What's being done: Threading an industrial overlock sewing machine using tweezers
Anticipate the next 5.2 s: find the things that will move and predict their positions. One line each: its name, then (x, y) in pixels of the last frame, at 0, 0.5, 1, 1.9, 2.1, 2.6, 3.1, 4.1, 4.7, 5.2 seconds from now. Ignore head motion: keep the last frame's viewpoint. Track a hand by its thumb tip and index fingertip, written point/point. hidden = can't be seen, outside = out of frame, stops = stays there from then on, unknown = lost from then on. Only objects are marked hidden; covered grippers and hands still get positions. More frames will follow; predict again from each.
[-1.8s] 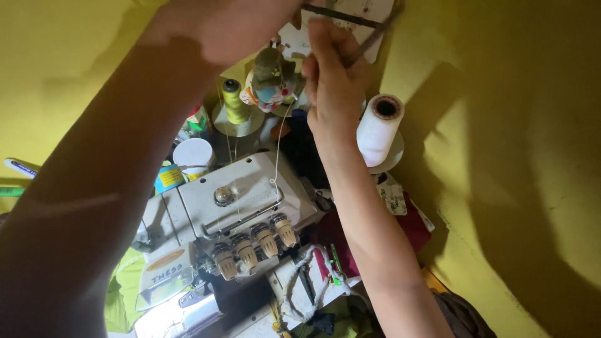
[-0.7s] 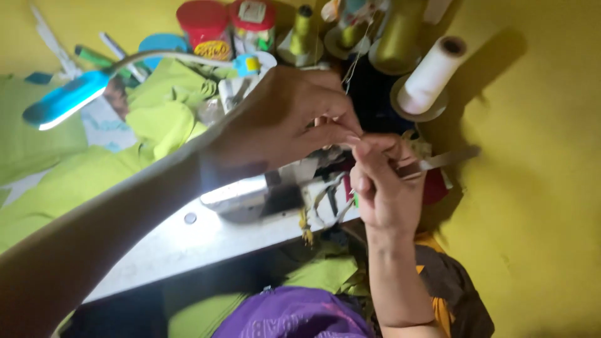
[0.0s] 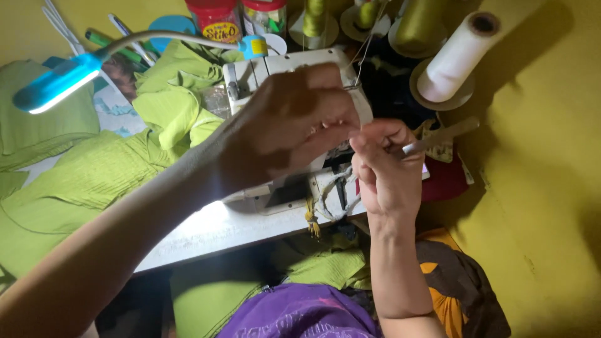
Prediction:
metal tweezers: (423, 145) (402, 202) (391, 198) (397, 207) (396, 206) (396, 205) (399, 199) (353, 169) (382, 206) (382, 219)
green thread strand: (359, 130) (359, 53) (358, 60) (354, 61) (355, 63) (350, 64) (354, 65) (335, 139) (337, 179) (313, 154)
left hand: (356, 129)/(352, 125) (316, 74)/(331, 77) (306, 81)/(321, 82) (311, 71)/(323, 78) (314, 74)/(325, 78) (313, 71)/(324, 79) (308, 74)/(319, 82) (305, 98)/(333, 81) (327, 187)/(328, 182) (301, 186)/(301, 186)
right hand: (357, 139)/(364, 135) (426, 181)/(370, 196) (406, 179)/(365, 200) (411, 188)/(371, 208) (410, 185)/(371, 207) (412, 186)/(373, 207) (411, 176)/(370, 195) (332, 152)/(330, 155) (344, 194)/(340, 196) (381, 211)/(370, 208)

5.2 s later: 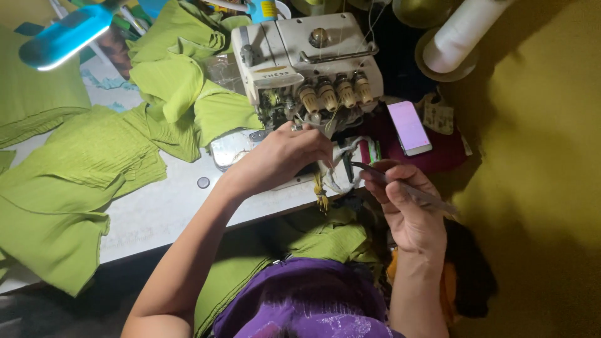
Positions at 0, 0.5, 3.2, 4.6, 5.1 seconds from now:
metal tweezers: (404, 188) (386, 167) (390, 89) (390, 98) (389, 97)
blue gooseneck lamp: (64, 38) (64, 38) (278, 84) (278, 69) (271, 58)
green thread strand: (331, 127) (328, 122) (374, 17) stops
left hand: (330, 156)/(330, 156) (323, 144)/(322, 142) (262, 126)/(287, 115) (283, 106)/(289, 72) (304, 119)/(284, 60)
right hand: (403, 180)/(390, 178) (377, 167)/(376, 156) (376, 83)/(383, 82) (377, 90)/(383, 89) (374, 87)/(382, 89)

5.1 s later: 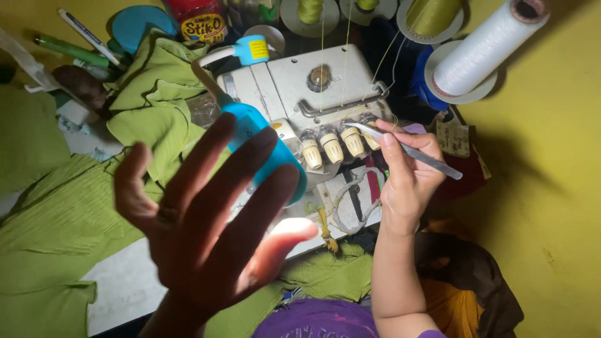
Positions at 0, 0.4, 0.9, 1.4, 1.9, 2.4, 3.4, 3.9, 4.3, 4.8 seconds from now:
metal tweezers: (406, 149) (426, 180) (459, 221) (408, 141) (425, 132) (427, 134) (406, 168) (402, 178) (428, 141) (428, 134)
blue gooseneck lamp: (263, 152) (252, 163) stops
green thread strand: (383, 61) (383, 61) (359, 169) (376, 167) (372, 168) (348, 186) (388, 191) (383, 201) (354, 189) (318, 189)
left hand: (311, 240)/(280, 168) (278, 224)/(279, 212) (369, 180)/(376, 191) (396, 192)/(402, 196) (380, 194)/(386, 187) (331, 213)/(330, 219) (399, 227)/(396, 234) (380, 238)/(368, 247) (352, 239)/(346, 244) (288, 252)/(293, 248)
right hand: (388, 137)/(397, 139) (404, 162)/(413, 164) (427, 213)/(437, 213) (373, 133)/(379, 130) (394, 125)/(401, 126) (397, 127)/(406, 127) (380, 142)/(387, 146) (376, 148)/(379, 153) (398, 135)/(407, 132) (408, 133)/(416, 129)

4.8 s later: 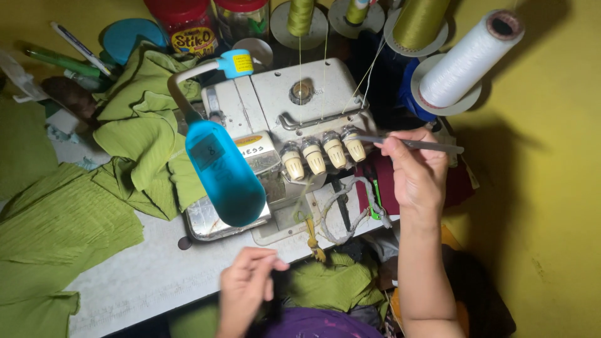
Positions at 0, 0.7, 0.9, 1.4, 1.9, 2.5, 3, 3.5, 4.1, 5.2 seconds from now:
metal tweezers: (408, 144) (345, 303) (351, 270) (379, 256) (376, 235) (385, 243) (389, 240) (412, 268) (390, 259) (373, 220)
blue gooseneck lamp: (225, 173) (225, 173) (225, 173) (225, 173) (225, 173) (225, 173) (225, 173) (225, 173) (225, 173) (258, 160)
green thread strand: (302, 197) (298, 218) (297, 246) (320, 236) (325, 233) (327, 233) (329, 234) (323, 210) (326, 218) (333, 182)
left hand: (273, 260)/(278, 256) (293, 273)/(288, 275) (292, 253)/(285, 261) (299, 232)/(303, 237) (323, 232)/(312, 239) (317, 239)/(317, 215) (324, 233)/(318, 236) (323, 215)/(324, 225) (327, 216)/(325, 227) (287, 229)/(279, 165)
right hand: (389, 142)/(397, 138) (309, 286)/(303, 256) (298, 267)/(294, 255) (335, 239)/(332, 234) (332, 242)/(326, 235) (340, 233)/(334, 231) (362, 228)/(339, 223) (387, 255)/(395, 254) (354, 245)/(376, 246) (347, 204)/(357, 206)

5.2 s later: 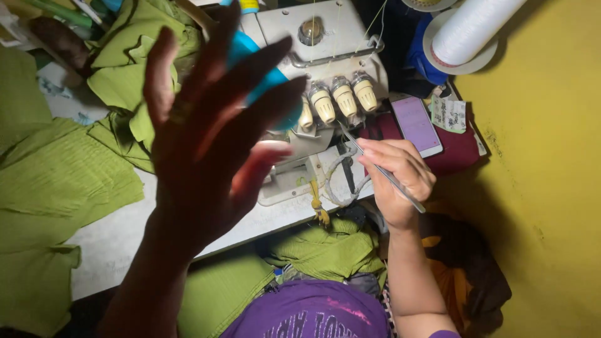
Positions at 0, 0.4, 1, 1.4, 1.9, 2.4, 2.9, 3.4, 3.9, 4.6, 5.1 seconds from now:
metal tweezers: (380, 169) (383, 177) (375, 181) (453, 233) (420, 199) (379, 174) (416, 215) (391, 184) (444, 229) (387, 183) (381, 201)
blue gooseneck lamp: (265, 83) (330, 74) (322, 89) (308, 96) stops
green thread strand: (340, 130) (350, 141) (365, 157) (374, 167) (363, 154) (355, 180) (347, 209) (362, 225) (372, 217) (349, 188) (342, 187)
left hand: (297, 149)/(291, 73) (355, 101)/(423, 85) (347, 133)/(374, 112) (347, 161)/(364, 139) (394, 170)/(405, 142) (351, 168)/(348, 136) (350, 201)/(351, 169) (371, 273)/(390, 268) (352, 217)/(350, 218) (341, 189)/(349, 176) (335, 183)/(348, 168)
right hand: (353, 155)/(365, 154) (365, 141)/(367, 161) (361, 146)/(355, 149) (432, 216)/(438, 222) (392, 178)/(402, 185) (354, 138)/(353, 143) (400, 213)/(406, 210) (354, 192)/(343, 184) (395, 220)/(384, 217) (380, 177)/(349, 196) (347, 188)/(345, 194)

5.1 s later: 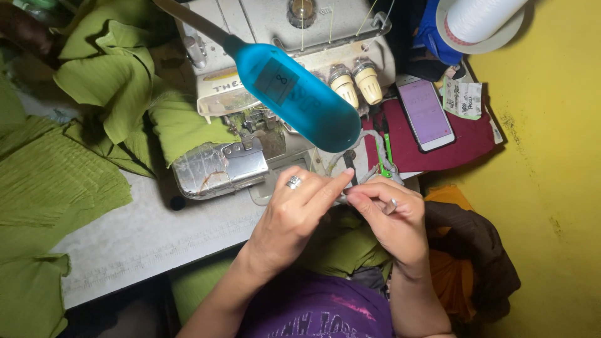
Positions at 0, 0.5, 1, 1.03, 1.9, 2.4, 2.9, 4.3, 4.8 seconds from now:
metal tweezers: (389, 207) (450, 209) (415, 205) (415, 205) (405, 206) (385, 199) (373, 199) (365, 207) (363, 206)
green thread strand: (345, 193) (341, 185) (347, 167) (347, 167) (344, 163) hidden hidden hidden hidden
left hand: (336, 192)/(350, 174) (341, 192)/(341, 192) (344, 173)/(349, 171) (345, 173)/(349, 172) (349, 174)/(353, 167) (341, 166)/(348, 131) (337, 144)/(342, 112) (334, 142)/(338, 105) (335, 143)/(340, 106)
right hand: (350, 192)/(348, 199) (433, 196)/(393, 175) (402, 203)/(409, 193) (401, 203)/(409, 193) (393, 201)/(409, 199) (359, 173)/(365, 185) (345, 171)/(344, 152) (345, 163)/(335, 147) (345, 162)/(333, 145)

